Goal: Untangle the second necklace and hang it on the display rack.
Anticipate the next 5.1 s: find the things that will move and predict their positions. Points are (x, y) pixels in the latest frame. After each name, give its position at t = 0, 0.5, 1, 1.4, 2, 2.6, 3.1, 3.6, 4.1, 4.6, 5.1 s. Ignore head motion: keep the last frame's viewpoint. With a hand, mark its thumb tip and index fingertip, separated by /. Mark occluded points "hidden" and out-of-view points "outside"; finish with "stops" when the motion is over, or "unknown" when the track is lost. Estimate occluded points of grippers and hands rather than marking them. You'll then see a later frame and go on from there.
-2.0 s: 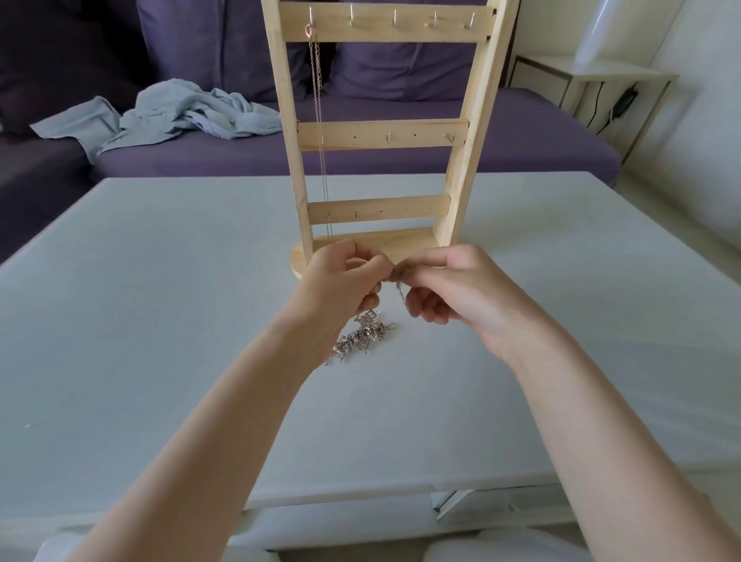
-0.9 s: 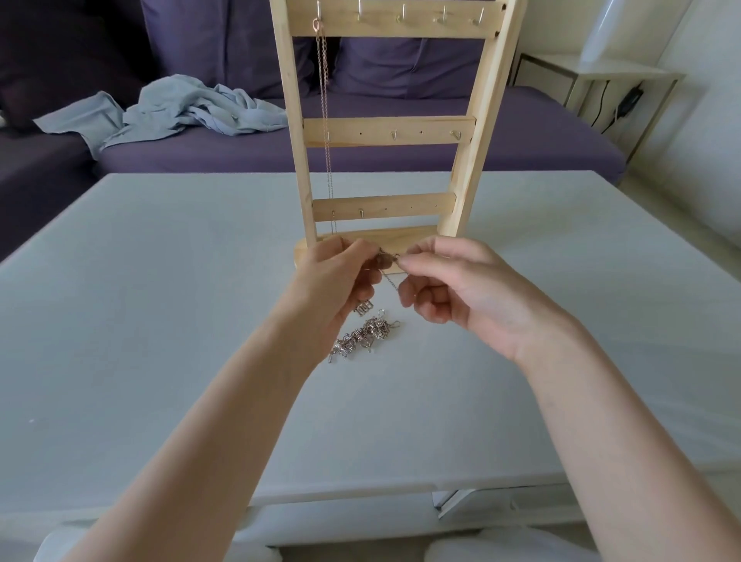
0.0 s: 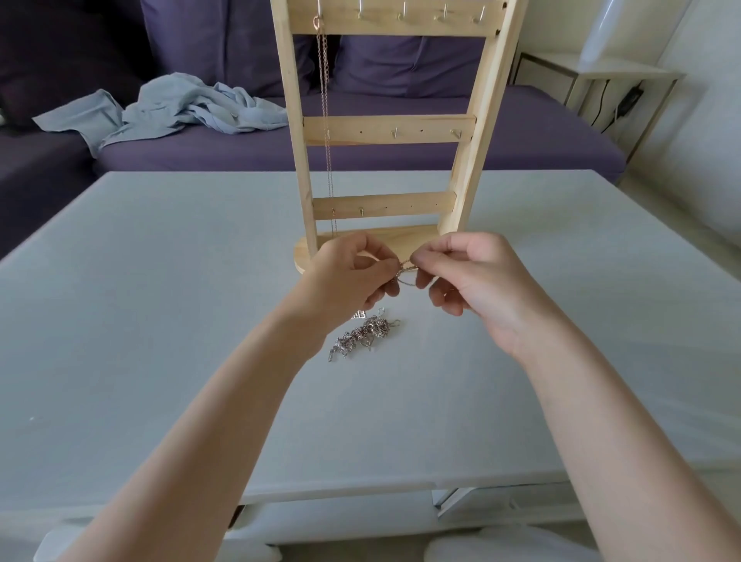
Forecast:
thin silver pendant necklace: (404, 273) (405, 274) (410, 276) (399, 291) (412, 270) (405, 273) (409, 291) (416, 306) (413, 299) (410, 286) (357, 290)
left hand: (393, 265)/(396, 269) (387, 254)/(392, 257) (405, 277)/(395, 267) (389, 275)/(383, 264) (411, 259)/(398, 241) (401, 261)/(403, 274) (405, 280)/(407, 288) (412, 291)/(415, 303) (411, 288)/(409, 302) (409, 290)/(396, 287) (339, 268)/(336, 267)
right hand: (415, 257)/(410, 266) (423, 257)/(419, 264) (414, 249)/(420, 266) (397, 285)/(398, 291) (407, 252)/(410, 255) (401, 260)/(408, 262) (407, 273)/(419, 255) (417, 293)/(425, 265) (414, 284)/(433, 256) (411, 277)/(424, 255) (366, 303)/(357, 291)

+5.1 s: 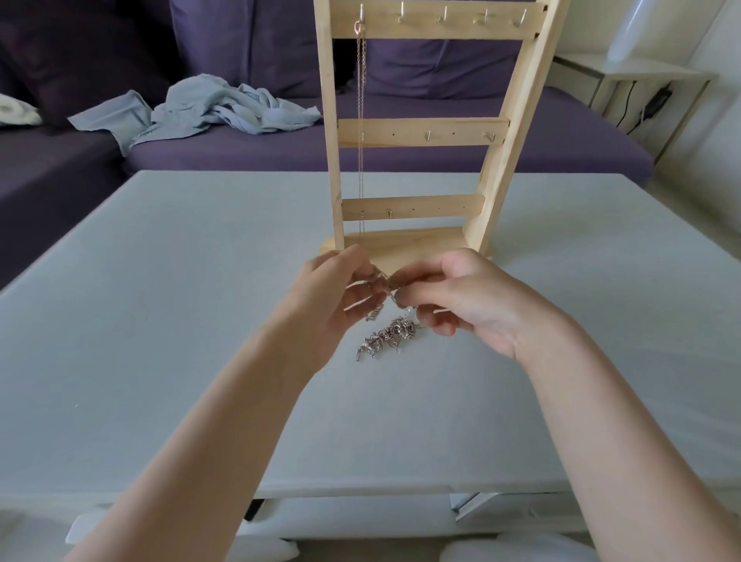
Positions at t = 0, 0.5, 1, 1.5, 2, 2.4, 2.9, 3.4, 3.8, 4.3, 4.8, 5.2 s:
thin silver pendant necklace: (388, 292) (374, 291) (401, 278) (411, 278) (375, 280) (392, 287) (401, 274) (403, 276) (396, 280) (411, 275) (429, 277) (430, 273)
left hand: (369, 269)/(368, 268) (362, 254)/(363, 250) (375, 254)/(381, 244) (383, 244)/(393, 238) (363, 233)/(377, 233) (382, 238)/(398, 237) (372, 257)/(385, 251) (373, 253)/(382, 246) (374, 247)/(382, 242) (377, 246)/(389, 243) (410, 270)/(421, 268) (422, 265)/(425, 276)
right hand: (397, 305)/(389, 293) (378, 292)/(379, 298) (420, 274)/(419, 270) (426, 266)/(411, 281) (424, 293)/(418, 298) (386, 286)/(383, 287) (422, 261)/(425, 266) (419, 251)/(415, 264) (398, 282)/(389, 287) (424, 281)/(428, 287) (427, 257)/(452, 276) (432, 256)/(447, 271)

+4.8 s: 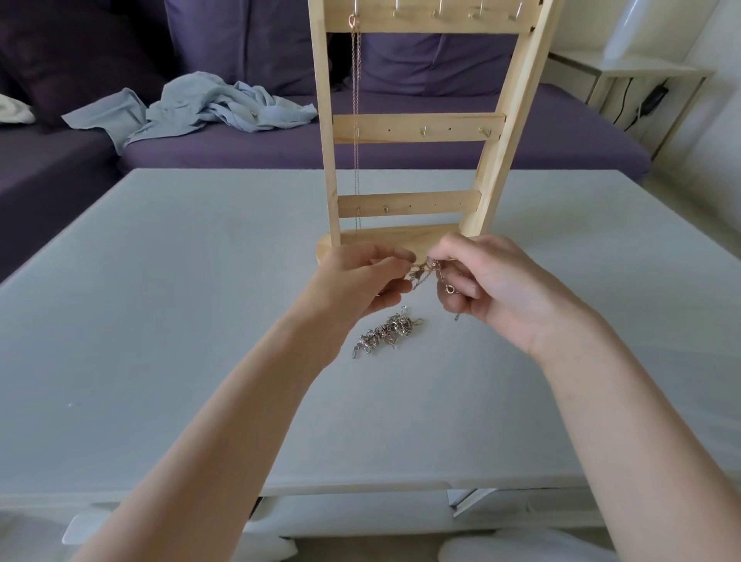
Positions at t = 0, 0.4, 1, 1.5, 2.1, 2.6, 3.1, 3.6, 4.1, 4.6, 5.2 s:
thin silver pendant necklace: (426, 272) (427, 269) (406, 272) (413, 282) (419, 294) (439, 301) (433, 302) (409, 287) (420, 285) (427, 290) (420, 288)
left hand: (407, 266)/(418, 263) (419, 261)/(422, 272) (409, 252)/(415, 266) (406, 255)/(414, 263) (428, 277)/(431, 279) (428, 269)/(428, 241) (430, 276)/(413, 246) (420, 254)/(398, 238) (413, 259)/(402, 253) (423, 266)/(406, 236) (419, 256)/(393, 244)
right hand: (424, 253)/(449, 271) (429, 252)/(444, 267) (419, 251)/(415, 259) (417, 266)/(416, 273) (426, 269)/(430, 284) (429, 262)/(446, 279) (427, 270)/(426, 285) (423, 273)/(413, 270) (413, 266)/(412, 274) (421, 272)/(424, 275) (413, 275)/(420, 283)

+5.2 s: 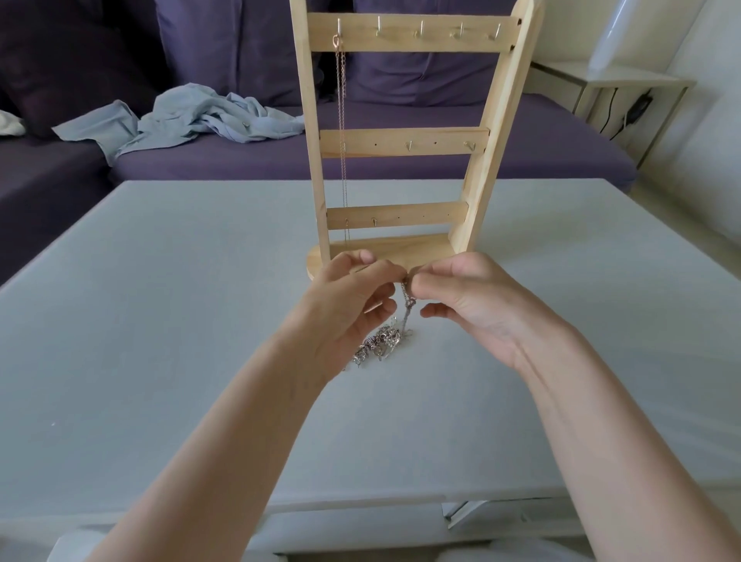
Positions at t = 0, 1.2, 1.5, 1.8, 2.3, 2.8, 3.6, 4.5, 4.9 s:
left hand: (406, 269)/(381, 258) (412, 285)/(387, 256) (414, 289)/(390, 269) (408, 292)/(383, 274) (393, 281)/(383, 272) (406, 288)/(402, 279) (402, 281)/(408, 295) (411, 284)/(416, 297) (408, 278)/(410, 298)
right hand: (401, 288)/(407, 297) (405, 291)/(432, 266) (410, 295)/(431, 264) (403, 296)/(425, 267) (396, 284)/(410, 258) (406, 287)/(426, 257) (408, 290)/(424, 258) (421, 288)/(434, 259) (411, 291)/(426, 263)

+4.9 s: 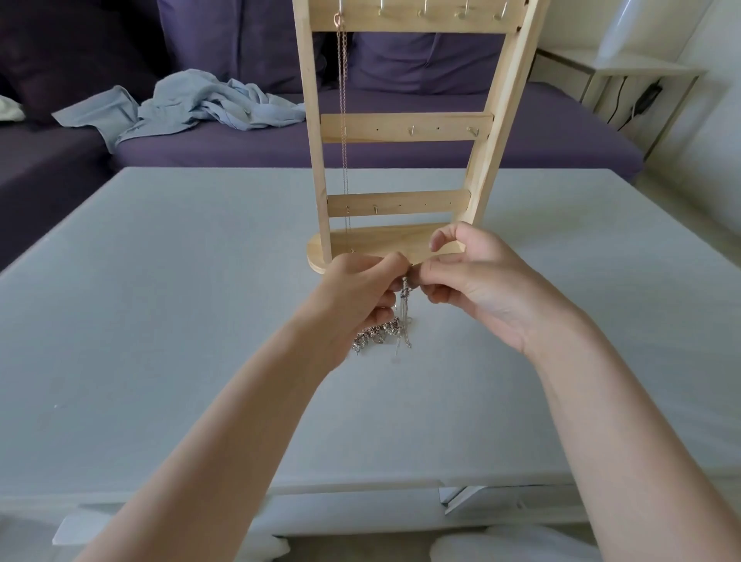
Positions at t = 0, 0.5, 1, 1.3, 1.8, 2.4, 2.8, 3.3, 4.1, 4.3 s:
thin silver pendant necklace: (404, 299) (410, 299) (414, 309) (409, 303) (417, 322) (413, 307) (417, 300) (416, 303) (421, 293) (416, 298)
left hand: (408, 265)/(410, 284) (408, 260)/(410, 276) (407, 274)/(392, 253) (409, 277)/(396, 253) (417, 298)/(425, 296) (409, 285)/(413, 290) (418, 266)/(421, 272) (421, 278)/(425, 286) (415, 265)/(416, 271) (413, 268)/(413, 274)
right hand: (412, 278)/(427, 249) (407, 278)/(416, 245) (411, 277)/(417, 240) (411, 290)/(417, 257) (419, 290)/(434, 260) (418, 288)/(423, 248) (425, 284)/(423, 253) (430, 277)/(434, 252) (425, 284)/(427, 292) (420, 289)/(430, 297)

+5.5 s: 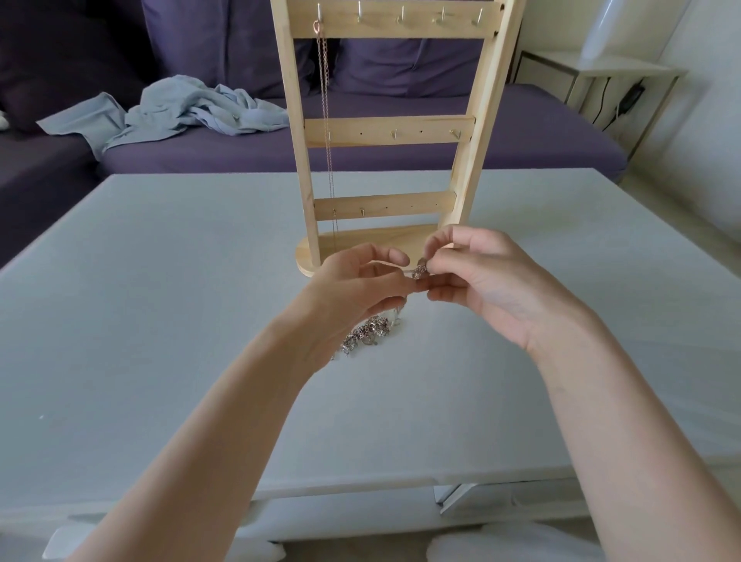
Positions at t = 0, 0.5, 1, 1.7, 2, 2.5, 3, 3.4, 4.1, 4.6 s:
thin silver pendant necklace: (418, 273) (405, 299) (412, 283) (401, 294) (401, 305) (405, 296) (402, 294) (405, 295) (403, 304) (403, 287)
left hand: (418, 285)/(409, 266) (417, 289)/(404, 254) (409, 288)/(403, 261) (406, 276)/(401, 252) (408, 285)/(403, 260) (413, 277)/(397, 253) (416, 275)/(407, 264) (406, 262)/(384, 247) (402, 290)/(390, 279) (374, 254)/(369, 244)
right hand: (422, 268)/(424, 258) (407, 289)/(411, 268) (428, 271)/(415, 253) (399, 272)/(403, 273) (403, 279)/(406, 282) (404, 281)/(412, 279) (398, 268)/(407, 271) (407, 265)/(411, 229) (404, 292)/(410, 253) (426, 264)/(432, 240)

